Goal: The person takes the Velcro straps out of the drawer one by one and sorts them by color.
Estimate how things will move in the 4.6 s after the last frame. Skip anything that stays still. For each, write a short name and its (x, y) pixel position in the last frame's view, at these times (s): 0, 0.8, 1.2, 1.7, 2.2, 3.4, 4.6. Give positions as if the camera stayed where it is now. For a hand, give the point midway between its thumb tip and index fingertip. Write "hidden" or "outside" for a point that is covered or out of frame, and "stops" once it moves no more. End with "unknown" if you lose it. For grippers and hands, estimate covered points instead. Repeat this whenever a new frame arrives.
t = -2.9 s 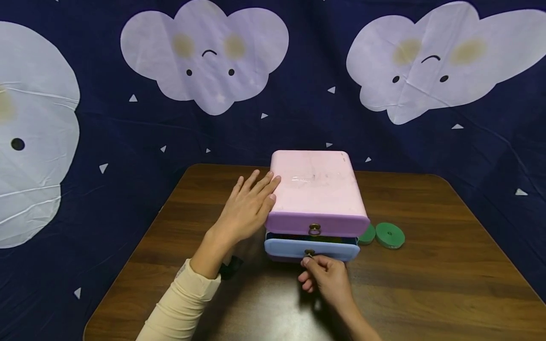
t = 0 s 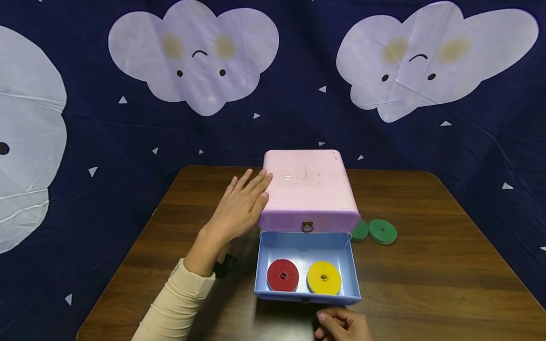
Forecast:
yellow Velcro strap roll: (323, 278) (323, 278) (323, 278) (323, 278) (323, 278) (325, 279) (336, 270)
right hand: (318, 318) (395, 271) (390, 252) (354, 257) (333, 270) (324, 283) (333, 273)

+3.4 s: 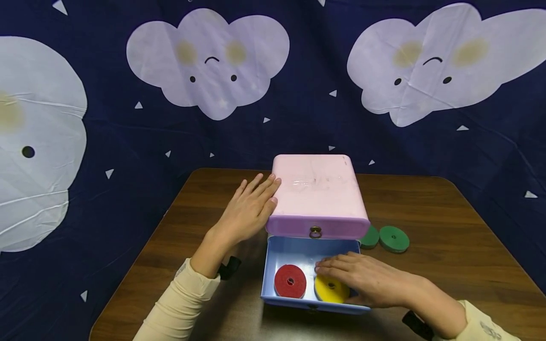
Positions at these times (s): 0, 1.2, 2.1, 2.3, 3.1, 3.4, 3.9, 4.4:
yellow Velcro strap roll: (331, 286) (341, 276) (386, 266) (387, 259) (372, 260) (370, 263) stops
right hand: (331, 290) (341, 280) (387, 266) (387, 259) (373, 259) (371, 262) (370, 261) (375, 257)

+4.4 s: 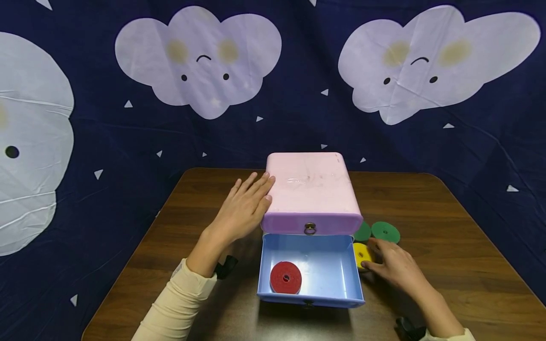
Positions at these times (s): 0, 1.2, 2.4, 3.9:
right hand: (368, 252) (334, 259) (289, 278) (287, 279)

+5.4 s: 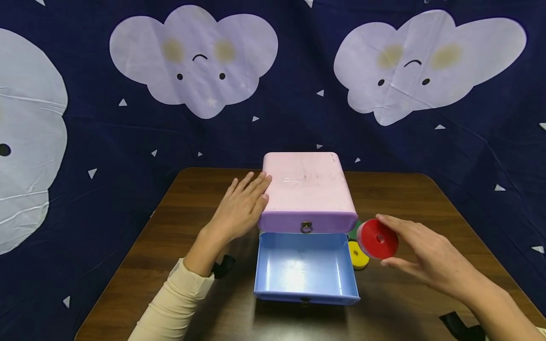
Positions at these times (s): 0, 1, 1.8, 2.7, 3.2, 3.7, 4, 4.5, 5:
red Velcro strap roll: (378, 239) (372, 271) (367, 282) stops
right hand: (382, 243) (376, 274) (367, 284) (384, 286) (359, 323) (317, 317) (310, 315) (297, 319) (296, 308)

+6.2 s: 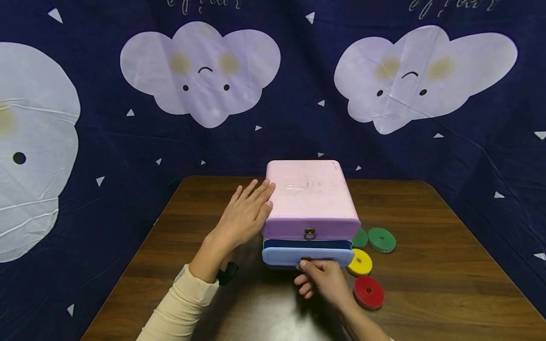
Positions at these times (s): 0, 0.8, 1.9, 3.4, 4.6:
right hand: (299, 266) (298, 257) (309, 263) (298, 271) (298, 290)

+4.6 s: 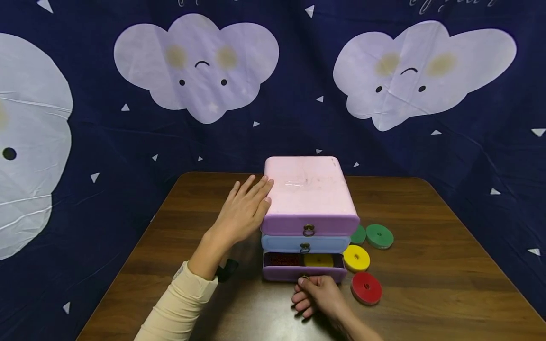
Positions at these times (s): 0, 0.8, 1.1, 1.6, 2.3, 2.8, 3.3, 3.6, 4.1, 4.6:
purple plastic drawer: (304, 268) (305, 282) (305, 285) stops
right hand: (296, 287) (298, 319) (300, 327) (300, 335) (310, 339) (323, 294) (322, 286) (326, 288) (325, 294) (322, 300)

